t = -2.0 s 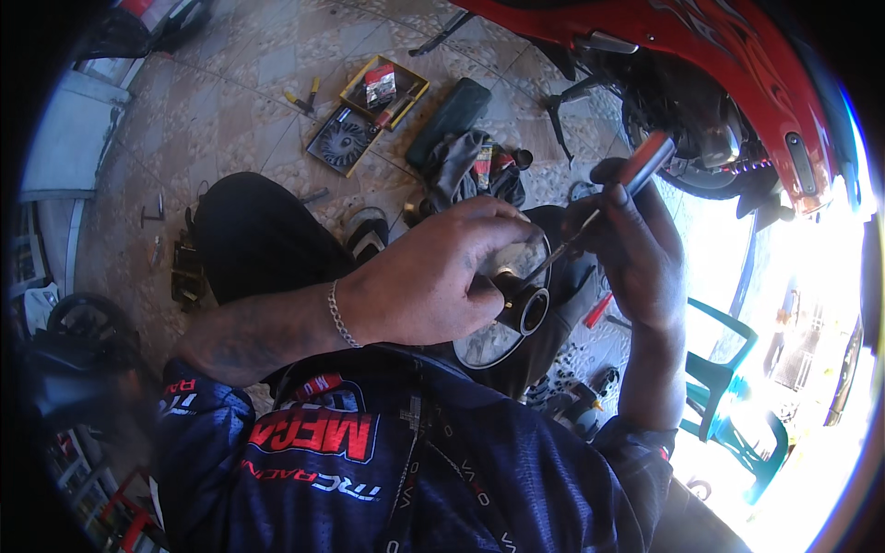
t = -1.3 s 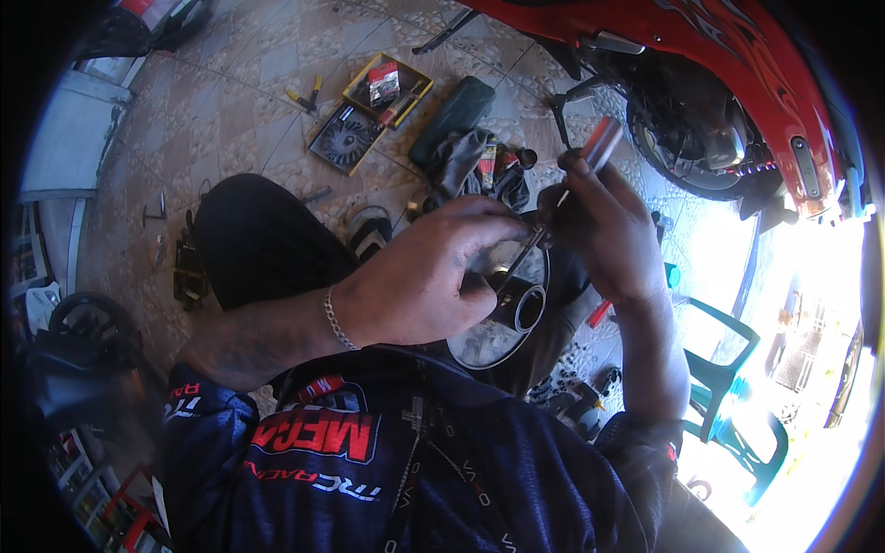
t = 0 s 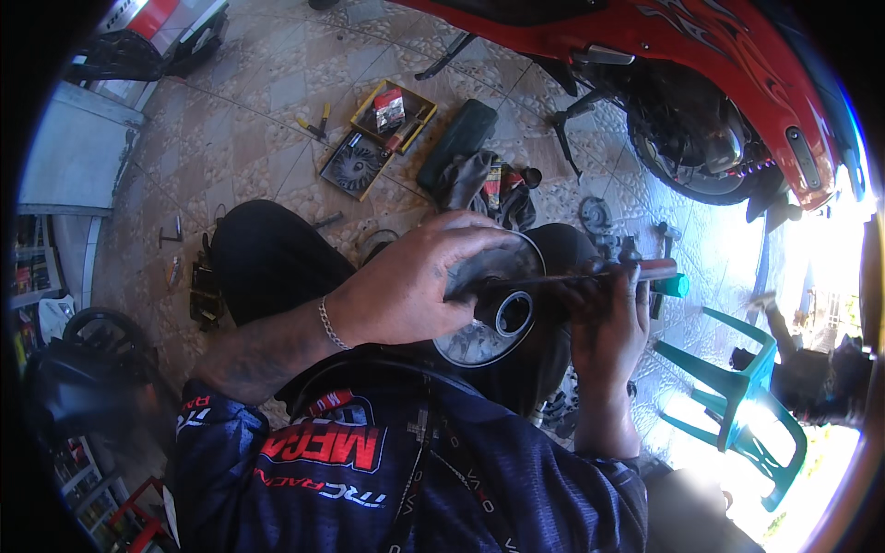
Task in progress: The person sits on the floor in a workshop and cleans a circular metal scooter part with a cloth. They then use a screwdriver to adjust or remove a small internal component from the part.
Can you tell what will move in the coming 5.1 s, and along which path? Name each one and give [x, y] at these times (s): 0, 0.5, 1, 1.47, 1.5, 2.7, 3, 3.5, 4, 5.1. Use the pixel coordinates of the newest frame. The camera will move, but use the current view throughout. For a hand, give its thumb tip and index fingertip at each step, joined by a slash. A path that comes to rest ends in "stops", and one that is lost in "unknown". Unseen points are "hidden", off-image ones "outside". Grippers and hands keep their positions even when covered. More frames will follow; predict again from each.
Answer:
round metal pulley disc with hub: hidden [488, 302] [486, 319] [496, 306] [497, 306] [498, 307] [495, 319] [490, 312] [485, 310] [478, 303]
screwdriver with red-orange handle: [588, 276] [689, 316] [506, 283] [490, 279] [490, 277] [485, 262] [483, 275] [486, 265] [492, 268] [553, 221]
right hand: [630, 278]/[622, 256] [734, 316]/[727, 276] [513, 322]/[484, 273] [507, 314]/[482, 274] [507, 313]/[483, 273] [499, 311]/[491, 271] [506, 306]/[501, 281] [497, 298]/[511, 279] [490, 295]/[517, 281] [557, 245]/[570, 234]

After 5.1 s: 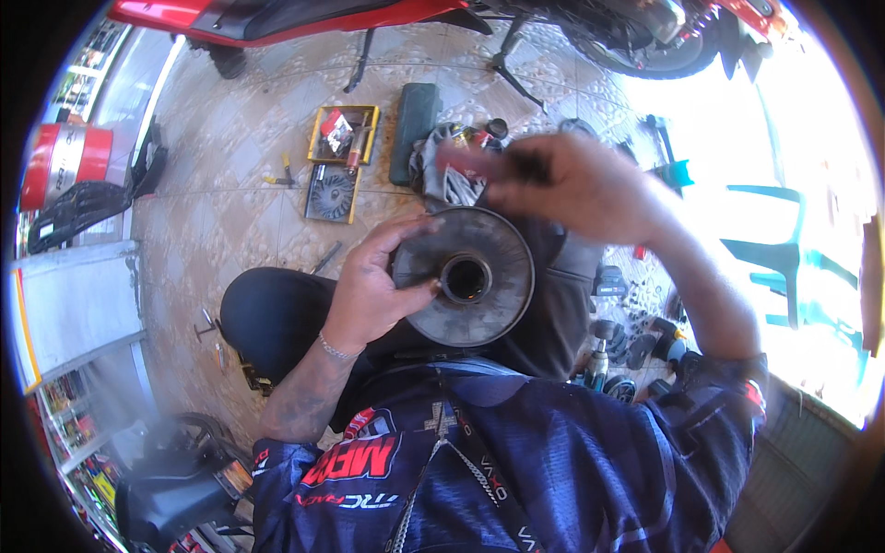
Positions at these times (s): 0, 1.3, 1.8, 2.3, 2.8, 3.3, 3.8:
round metal pulley disc with hub: [463, 276] [465, 279] [461, 274] [471, 283] [470, 284] [482, 285] [480, 282]
left hand: [432, 286]/[432, 225] [443, 284]/[442, 225] [453, 282]/[449, 226] [464, 286]/[456, 225] [465, 288]/[457, 229] stops
right hand: [506, 188]/[524, 169] [484, 323]/[475, 242] [474, 312]/[462, 256] [481, 305]/[472, 236] [481, 301]/[463, 244] [477, 270]/[479, 259] [498, 275]/[495, 251]

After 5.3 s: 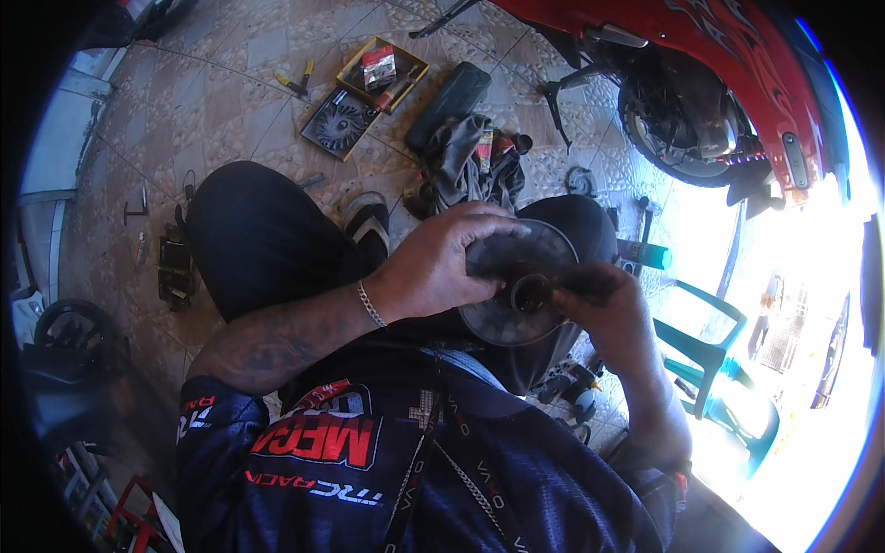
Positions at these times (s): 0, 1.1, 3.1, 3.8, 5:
left hand: [489, 283]/[521, 231] [497, 292]/[520, 235] [469, 285]/[495, 236] stops
right hand: [555, 298]/[558, 284] [528, 290]/[526, 277] [526, 332]/[521, 329] [525, 323]/[515, 321] [512, 316]/[508, 322]

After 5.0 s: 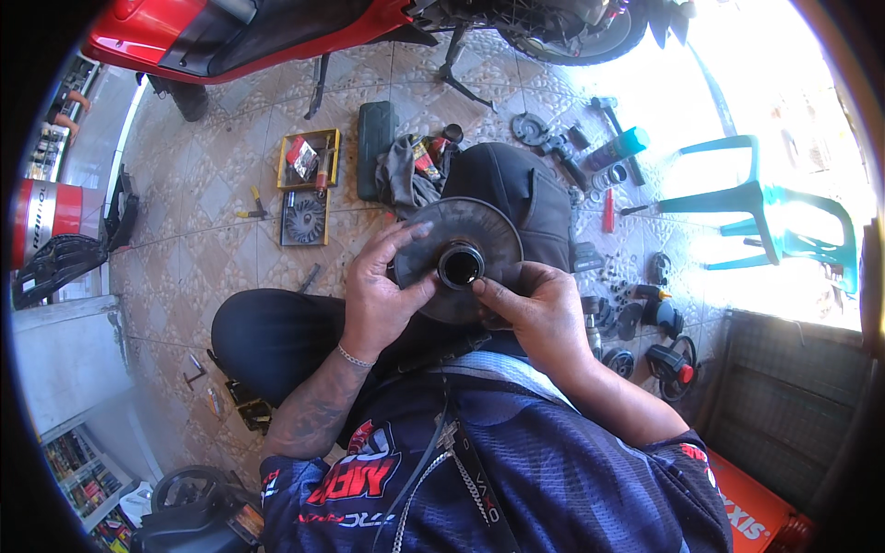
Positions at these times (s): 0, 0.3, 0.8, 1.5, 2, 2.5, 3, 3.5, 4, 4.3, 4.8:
round metal pulley disc with hub: [459, 261] [459, 261] [459, 264] [464, 262] [486, 233] [486, 213] [474, 187] [474, 183] stops
left hand: [435, 275]/[425, 228] [434, 274]/[424, 228] [441, 279]/[433, 233] [451, 267]/[440, 226] [467, 213]/[465, 197] [457, 188]/[471, 177] [436, 138]/[454, 162] [461, 234]/[466, 149] [470, 229]/[473, 152] [482, 221]/[480, 142] [488, 218]/[476, 147]
right hand: [477, 284]/[485, 290] [478, 281]/[486, 292] [484, 300]/[466, 251] [482, 281]/[477, 236] [489, 230]/[490, 181] [488, 219]/[484, 164] [481, 188]/[474, 145] [490, 188]/[483, 145] [515, 184]/[507, 154] [513, 179]/[509, 159] [518, 167]/[521, 149]

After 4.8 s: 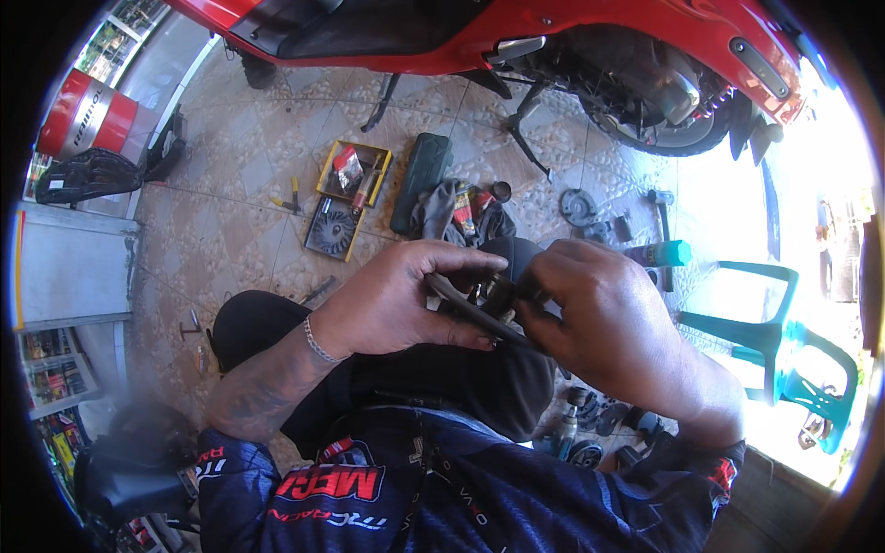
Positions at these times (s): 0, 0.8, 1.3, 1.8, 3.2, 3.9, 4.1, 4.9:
round metal pulley disc with hub: [487, 307] [487, 315] [486, 320] [475, 324] [461, 319] [451, 314] stops
thin black rubber O-ring: hidden [504, 275] [506, 262] [594, 196] hidden [544, 210] stops
small clear plastic parts packet: hidden hidden hidden hidden [686, 158] [602, 205] [604, 206] [515, 223]
left hand: [485, 349]/[501, 266] [474, 356]/[489, 268] [474, 361]/[486, 257] [458, 367]/[480, 268] [454, 365]/[454, 261] [453, 340]/[450, 257] stops
right hand: [531, 310]/[542, 292] [514, 257]/[505, 230] [532, 250]/[513, 216] [622, 209]/[620, 176] [567, 202]/[570, 204] [579, 210]/[592, 219] [588, 206]/[583, 210] [508, 239]/[516, 252]

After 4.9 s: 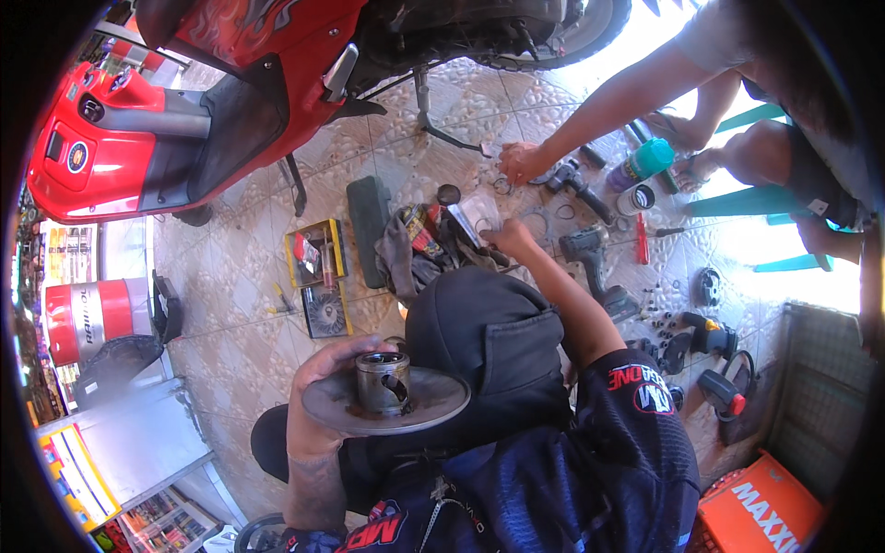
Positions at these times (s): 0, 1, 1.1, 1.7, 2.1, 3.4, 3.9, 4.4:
round metal pulley disc with hub: [384, 397] [397, 400] [392, 401] [176, 319] [208, 305] [295, 315] [294, 314] [306, 290]
dirty grey cloth rag: [422, 249] [422, 249] [422, 249] [422, 249] [422, 249] [433, 289] [326, 307] [398, 294]
left hand: [389, 429]/[371, 341] [402, 438]/[374, 337] [398, 442]/[369, 339] [182, 409]/[193, 290] [165, 346]/[175, 281] [265, 315]/[279, 283] [262, 310]/[282, 285] [270, 292]/[296, 268]
right hand: [482, 234]/[498, 240] [386, 403]/[383, 337] [372, 404]/[369, 340] [150, 312]/[165, 249] [189, 256]/[202, 229] [435, 197]/[443, 196] [400, 314]/[315, 272] [346, 286]/[353, 237]

